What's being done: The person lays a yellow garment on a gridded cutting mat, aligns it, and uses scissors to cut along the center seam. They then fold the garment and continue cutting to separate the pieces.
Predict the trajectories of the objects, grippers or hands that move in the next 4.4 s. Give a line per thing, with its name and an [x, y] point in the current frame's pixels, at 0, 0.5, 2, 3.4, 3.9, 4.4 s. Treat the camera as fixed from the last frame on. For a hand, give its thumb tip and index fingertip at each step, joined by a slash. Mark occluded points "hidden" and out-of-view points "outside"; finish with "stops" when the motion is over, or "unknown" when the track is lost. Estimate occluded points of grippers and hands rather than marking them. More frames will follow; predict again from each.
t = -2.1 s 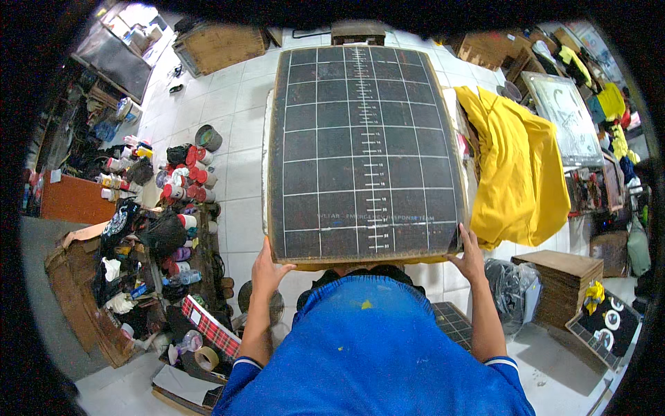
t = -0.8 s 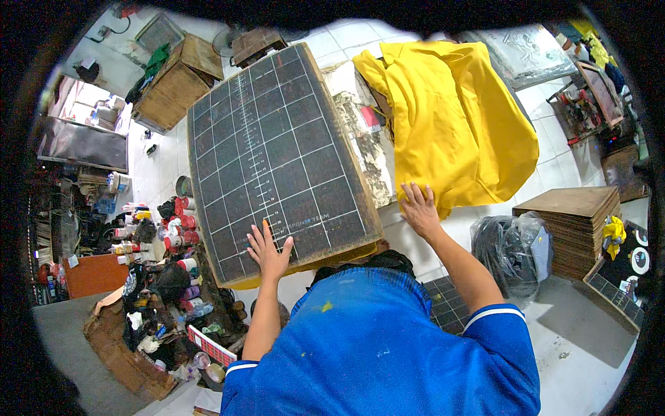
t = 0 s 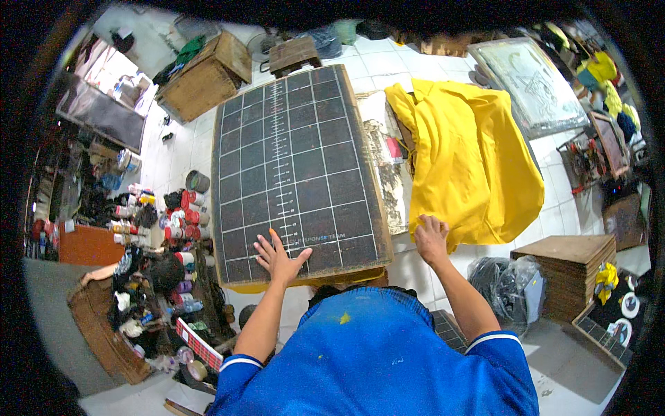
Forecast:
yellow garment: [473, 166] [472, 158] [320, 165] [260, 63] [326, 180] [337, 190]
right hand: [421, 234]/[421, 230] [491, 191]/[490, 195] [365, 223]/[391, 197] [502, 33]/[500, 16] [393, 215]/[391, 210] [400, 255]/[404, 246]

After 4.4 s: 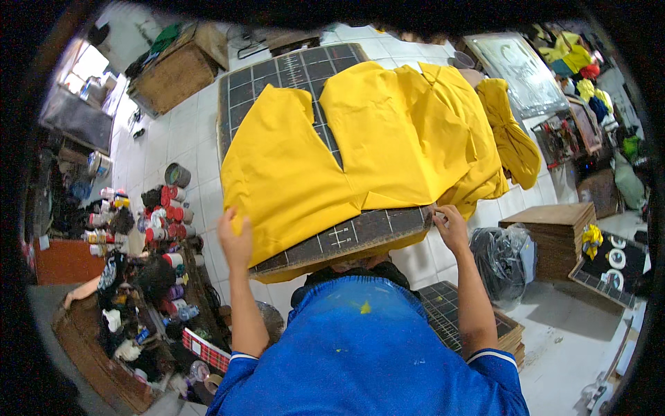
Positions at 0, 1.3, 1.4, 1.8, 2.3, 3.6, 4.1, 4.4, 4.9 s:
yellow garment: [348, 166] [387, 108] stops
left hand: [245, 222]/[234, 211] [526, 234]/[528, 230] [529, 227]/[530, 224] [557, 212]/[556, 211] [567, 204]/[562, 201] [566, 115]/[564, 116] [547, 78]/[543, 78] [536, 66]/[533, 64] [514, 83]/[514, 86]
right hand: [435, 220]/[437, 211] [485, 301]/[481, 304] [476, 308]/[472, 312] [476, 301]/[473, 301] [535, 260]/[533, 261] [565, 168]/[564, 170] [551, 128]/[550, 131] [544, 123]/[543, 126] [539, 72]/[538, 73]

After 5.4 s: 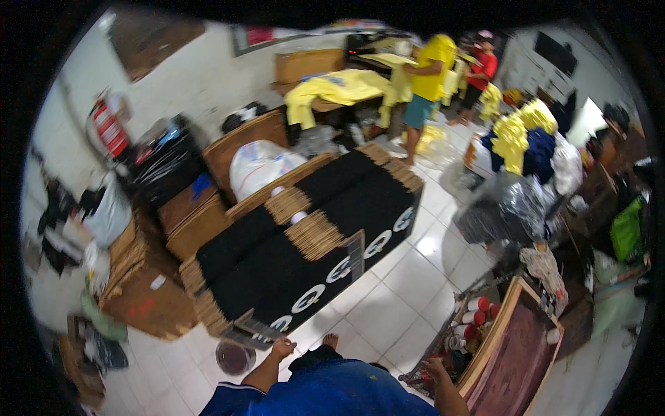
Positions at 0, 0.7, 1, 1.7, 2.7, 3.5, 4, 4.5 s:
left hand: [297, 344]/[291, 346] [381, 267]/[375, 271] [386, 250]/[376, 253] [441, 162]/[436, 162] [451, 133]/[446, 133] [454, 119]/[451, 121] [457, 102]/[455, 104] [452, 76]/[451, 77]
right hand: [419, 361]/[421, 366] [457, 292]/[455, 297] [474, 241]/[472, 247] [479, 232]/[480, 235] [477, 157]/[477, 160] [474, 137]/[474, 141] [479, 130]/[478, 134] [476, 104]/[475, 106]

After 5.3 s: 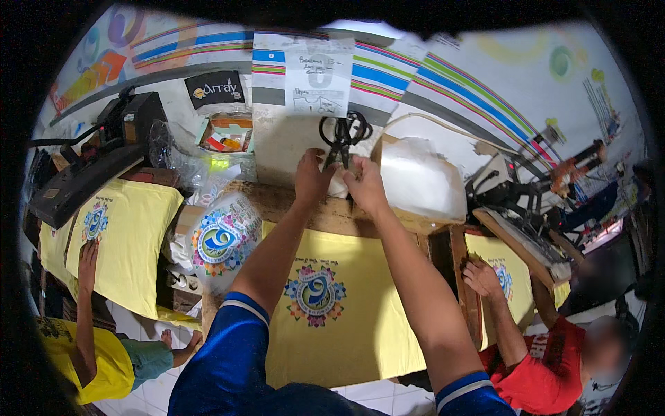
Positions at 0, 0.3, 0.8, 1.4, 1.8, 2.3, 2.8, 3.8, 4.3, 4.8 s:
black scissors: [337, 141] [336, 139] [337, 148] [309, 316] outside outside outside hidden [76, 378] hidden
black scissors: [350, 140] [350, 139] [357, 140] [367, 140] [339, 189] [339, 189] hidden hidden hidden hidden
left hand: [333, 165]/[321, 154] [336, 165]/[325, 157] [345, 164]/[338, 168] [308, 328]/[302, 330] [314, 412]/[307, 407] outside outside unknown
right hand: [344, 172]/[353, 168] [340, 159]/[351, 160] [367, 160]/[368, 165] [370, 154]/[363, 159] [335, 208]/[330, 196] outside outside [102, 409]/[102, 398] [87, 377]/[89, 370] unknown

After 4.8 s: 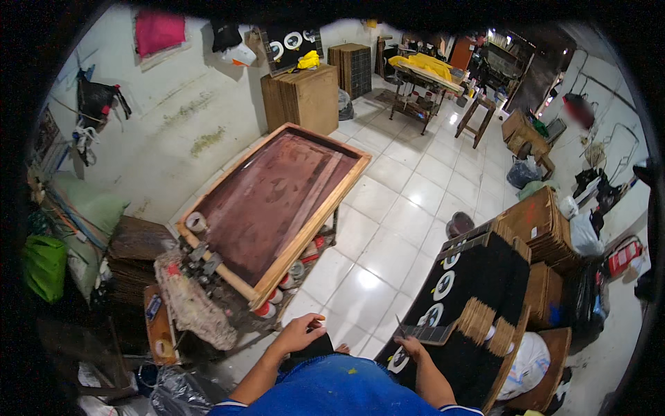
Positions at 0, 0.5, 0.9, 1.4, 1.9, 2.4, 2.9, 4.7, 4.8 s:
black scissors: [402, 333] [429, 267] [422, 184] [410, 121] [364, 107] [373, 70] [384, 56] [407, 53] [407, 54]
left hand: [324, 329]/[322, 319] [393, 180]/[391, 177] [391, 132]/[386, 131] [364, 106]/[361, 108] [355, 58]/[353, 58] [353, 52]/[352, 54] [376, 44]/[377, 45] [415, 58]/[418, 59] [415, 58]/[417, 59]
right hand: [394, 342]/[399, 347] [423, 272]/[427, 276] [450, 216]/[448, 222] [408, 123]/[413, 127] [364, 108]/[368, 111] [368, 67]/[370, 71] [382, 57]/[382, 58] [406, 51]/[402, 52] [405, 51]/[401, 52]

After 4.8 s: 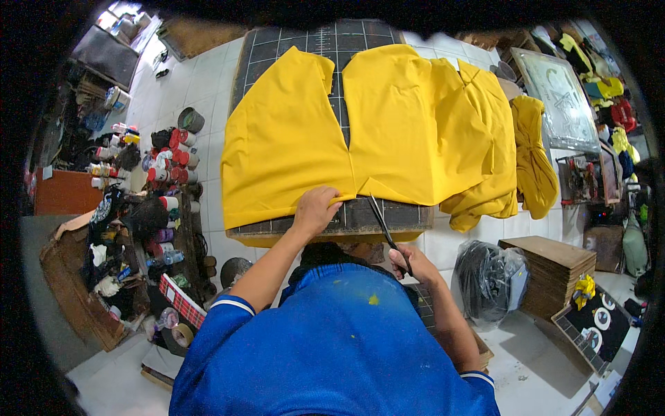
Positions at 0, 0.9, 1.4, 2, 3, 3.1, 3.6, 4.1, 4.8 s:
black scissors: [389, 237] [372, 230] [369, 222] [367, 219] [368, 220] [368, 220] [366, 218] [365, 204] [365, 201]
left hand: [339, 206]/[336, 194] [341, 211]/[340, 203] stops
right hand: [385, 250]/[394, 264] [371, 238]/[373, 257] [367, 230]/[369, 248] [366, 226]/[367, 244] [365, 227]/[368, 246] [364, 228]/[367, 245] [366, 224]/[368, 245] [366, 207]/[367, 230] [366, 205]/[367, 229]

